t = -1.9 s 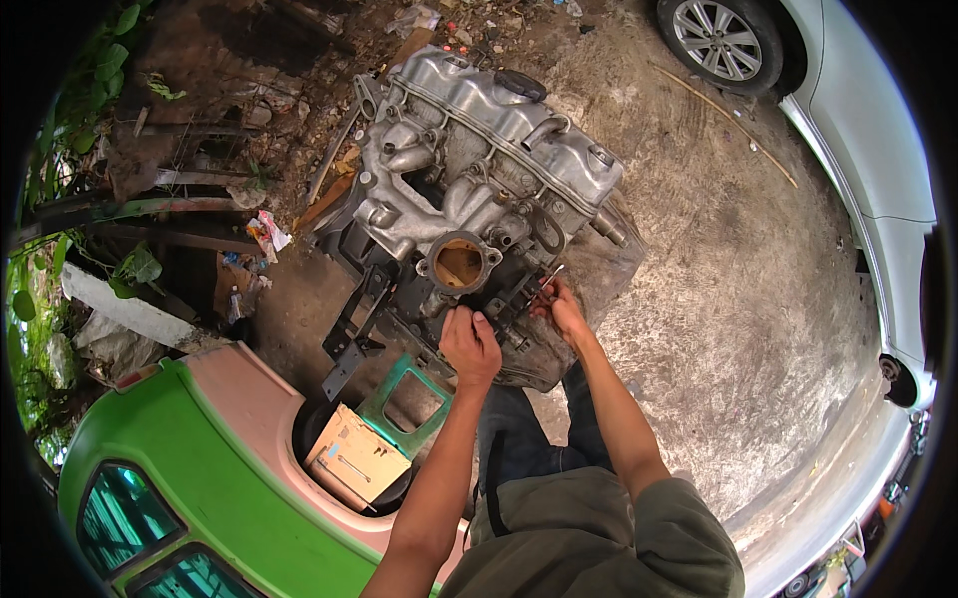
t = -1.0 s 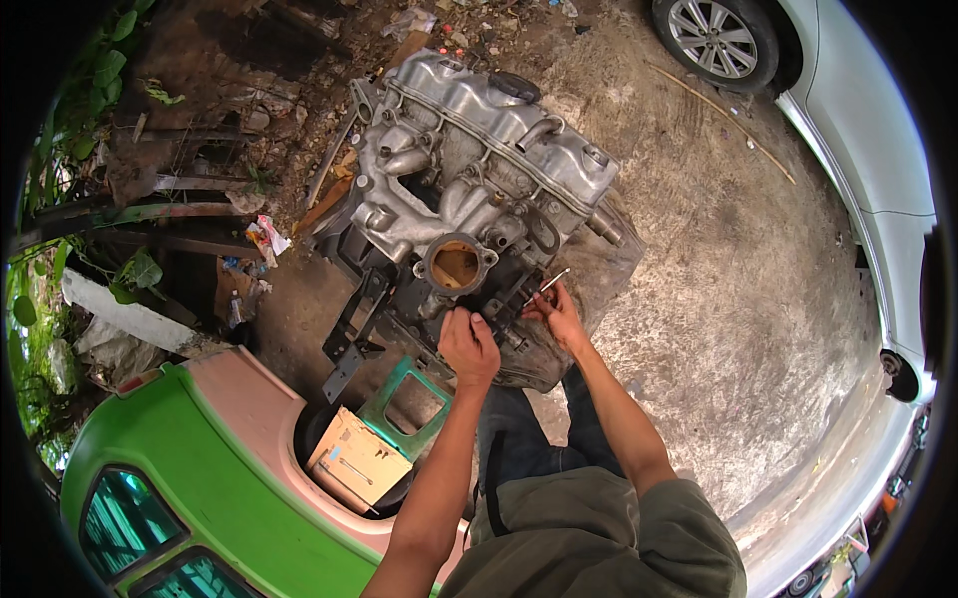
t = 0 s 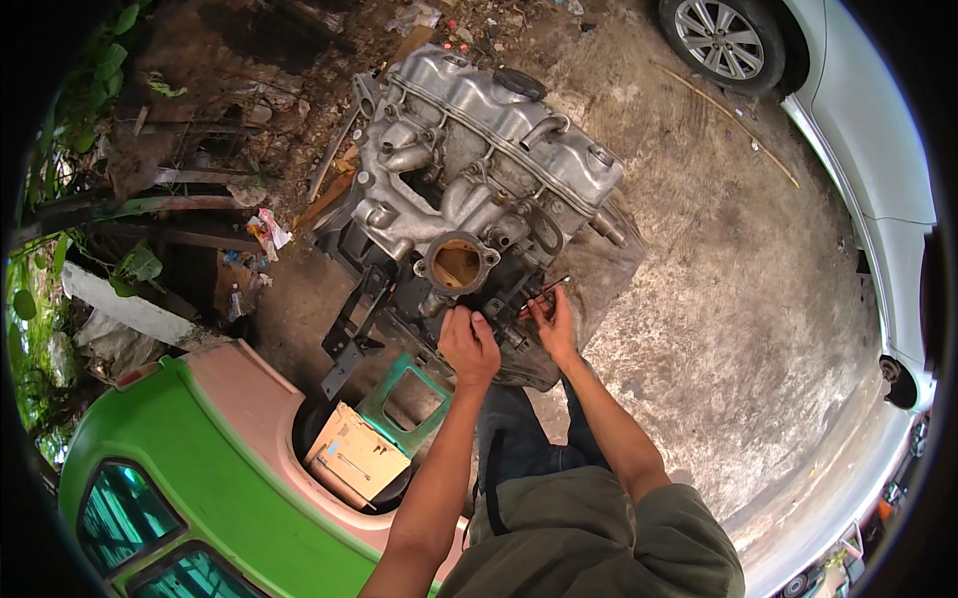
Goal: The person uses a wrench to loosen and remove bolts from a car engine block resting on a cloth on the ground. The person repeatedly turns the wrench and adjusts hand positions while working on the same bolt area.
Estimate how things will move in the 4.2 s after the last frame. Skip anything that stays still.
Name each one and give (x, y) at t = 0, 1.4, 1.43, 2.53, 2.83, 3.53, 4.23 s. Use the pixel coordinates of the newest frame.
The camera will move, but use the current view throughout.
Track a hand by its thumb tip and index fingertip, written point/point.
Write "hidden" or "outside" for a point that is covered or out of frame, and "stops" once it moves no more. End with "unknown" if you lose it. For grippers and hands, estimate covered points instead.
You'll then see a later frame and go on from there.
metal socket wrench: (546, 292) (544, 343) (544, 342) (546, 299) (517, 338) (557, 319) (546, 305)
right hand: (529, 303)/(537, 290) (552, 338)/(543, 333) (549, 342)/(541, 333) (544, 285)/(543, 297) (512, 338)/(521, 324) (564, 315)/(567, 319) (552, 296)/(552, 296)

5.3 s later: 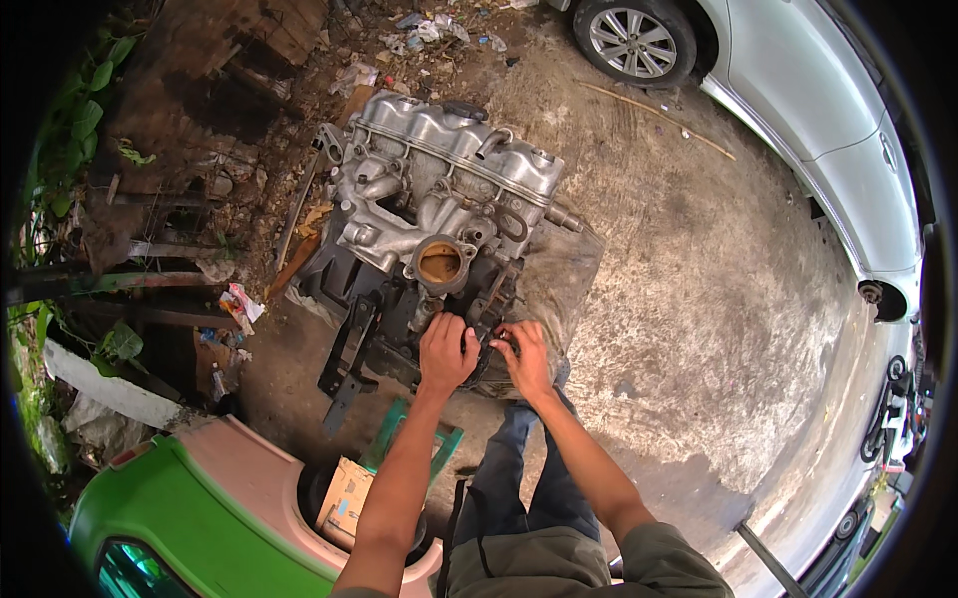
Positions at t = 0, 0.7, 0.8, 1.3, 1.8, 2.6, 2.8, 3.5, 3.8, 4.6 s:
metal socket wrench: (501, 339) (530, 334) (537, 327) (519, 309) (518, 309) (519, 307) (519, 313) (531, 327) (518, 311) (521, 308)
right hand: (493, 342)/(503, 328) (528, 340)/(531, 334) (542, 332)/(543, 330) (534, 297)/(529, 298) (536, 294)/(529, 295) (532, 289)/(530, 291) (513, 313)/(517, 307) (541, 327)/(542, 318) (533, 303)/(533, 298) (541, 298)/(537, 294)

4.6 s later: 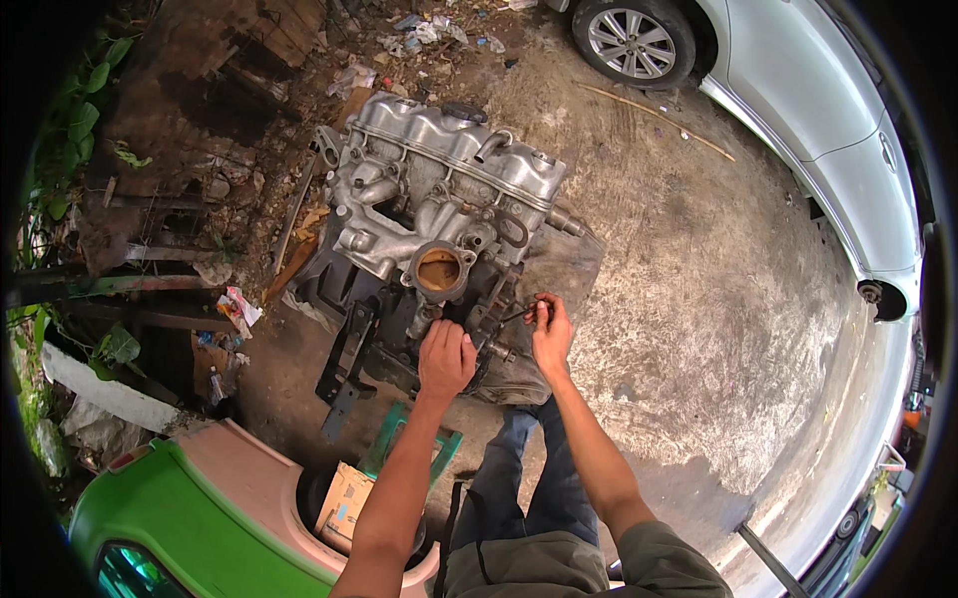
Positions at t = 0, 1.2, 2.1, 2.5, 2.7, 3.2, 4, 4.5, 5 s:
metal socket wrench: (521, 312) (537, 328) (522, 313) (526, 310) (512, 364) (535, 331) (523, 312) (502, 350) (541, 332)
left hand: (466, 334)/(459, 340) (467, 333)/(459, 339) (467, 334)/(460, 340) (467, 334)/(460, 339) (466, 333)/(459, 338) (466, 334)/(459, 339) (467, 334)/(460, 340) (473, 332)/(464, 335) (475, 355)/(458, 339)
right hand: (541, 303)/(537, 298) (548, 326)/(554, 320) (539, 300)/(538, 298) (522, 313)/(526, 309) (500, 364)/(505, 354) (541, 335)/(547, 327) (538, 302)/(541, 296) (495, 354)/(502, 344) (535, 336)/(543, 329)

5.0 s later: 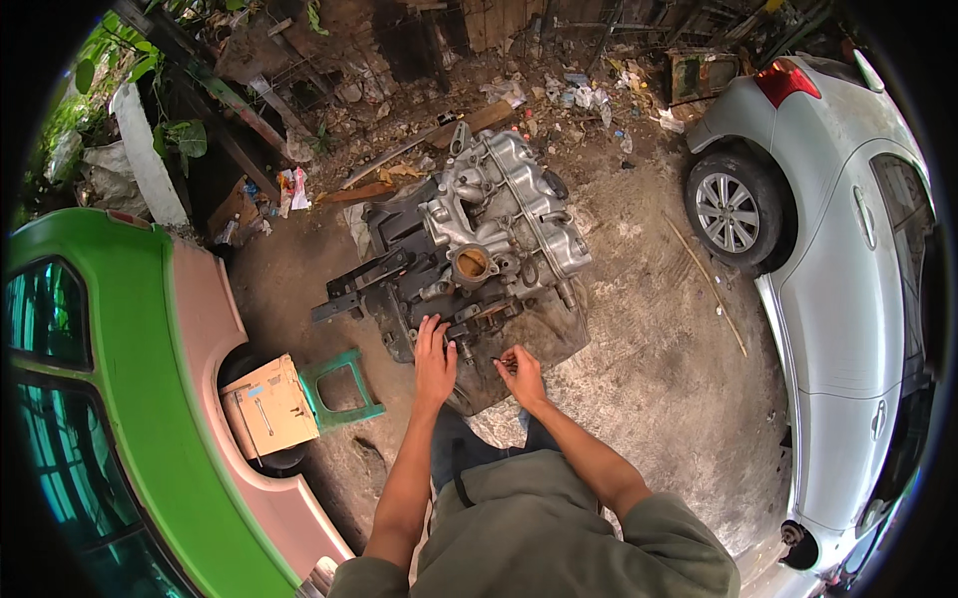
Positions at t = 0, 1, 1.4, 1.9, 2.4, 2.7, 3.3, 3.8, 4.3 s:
metal socket wrench: (503, 363) (499, 340) (497, 338) (494, 335) (473, 363) (495, 349) (498, 343) (502, 341) (493, 340)
right hand: (497, 363)/(506, 362) (503, 340)/(504, 336) (508, 338)/(509, 335) (500, 334)/(504, 334) (473, 369)/(473, 361) (492, 355)/(491, 347) (507, 347)/(503, 344) (513, 345)/(512, 343) (500, 342)/(499, 342)

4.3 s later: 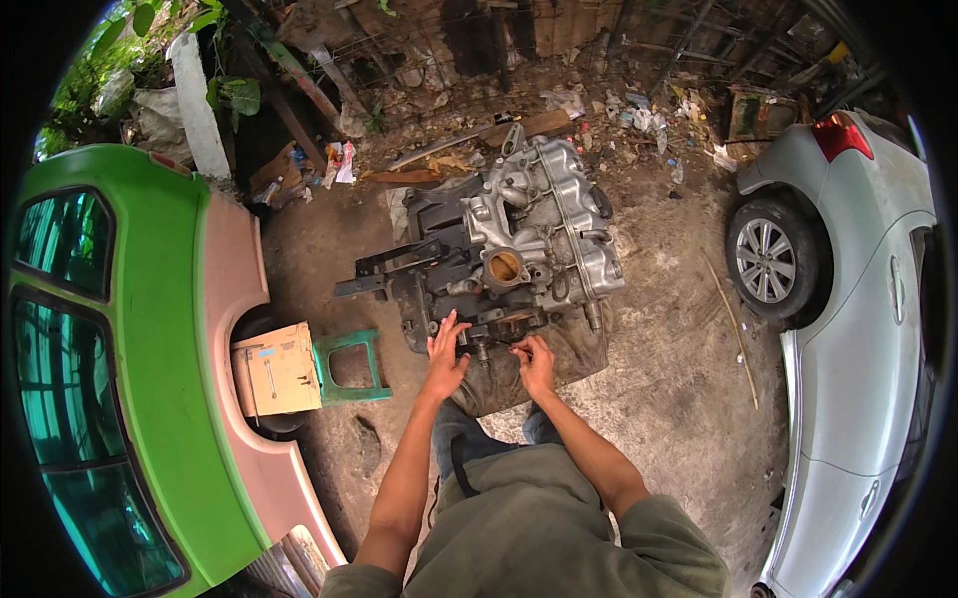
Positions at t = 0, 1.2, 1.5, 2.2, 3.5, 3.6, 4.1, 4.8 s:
metal socket wrench: (512, 347) (520, 346) (521, 346) (505, 347) (517, 348) (517, 348) (520, 346) (487, 356)
right hand: (519, 350)/(517, 349) (536, 348)/(534, 350) (535, 348)/(536, 352) (512, 353)/(510, 349) (530, 352)/(527, 350) (530, 351)/(527, 350) (533, 349)/(532, 348) (493, 358)/(487, 355)

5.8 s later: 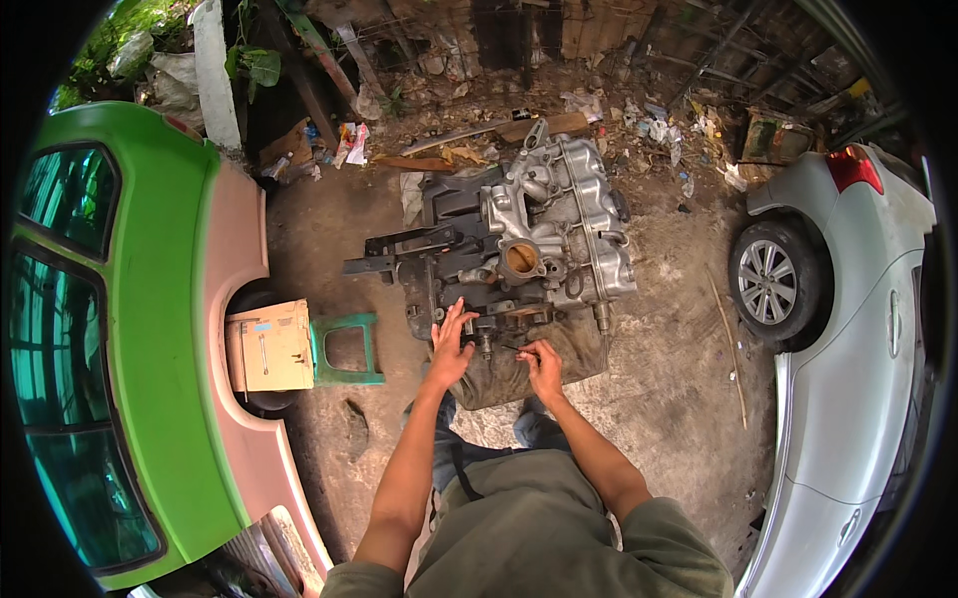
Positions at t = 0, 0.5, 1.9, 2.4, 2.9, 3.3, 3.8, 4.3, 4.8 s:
metal socket wrench: (516, 350) (521, 343) (520, 343) (518, 339) (484, 349) (498, 361) (518, 347) (526, 342) (524, 342)
right hand: (525, 352)/(522, 353) (536, 346)/(534, 349) (533, 349)/(533, 349) (523, 342)/(521, 341) (487, 352)/(483, 348) (505, 362)/(496, 358) (524, 346)/(525, 342) stops

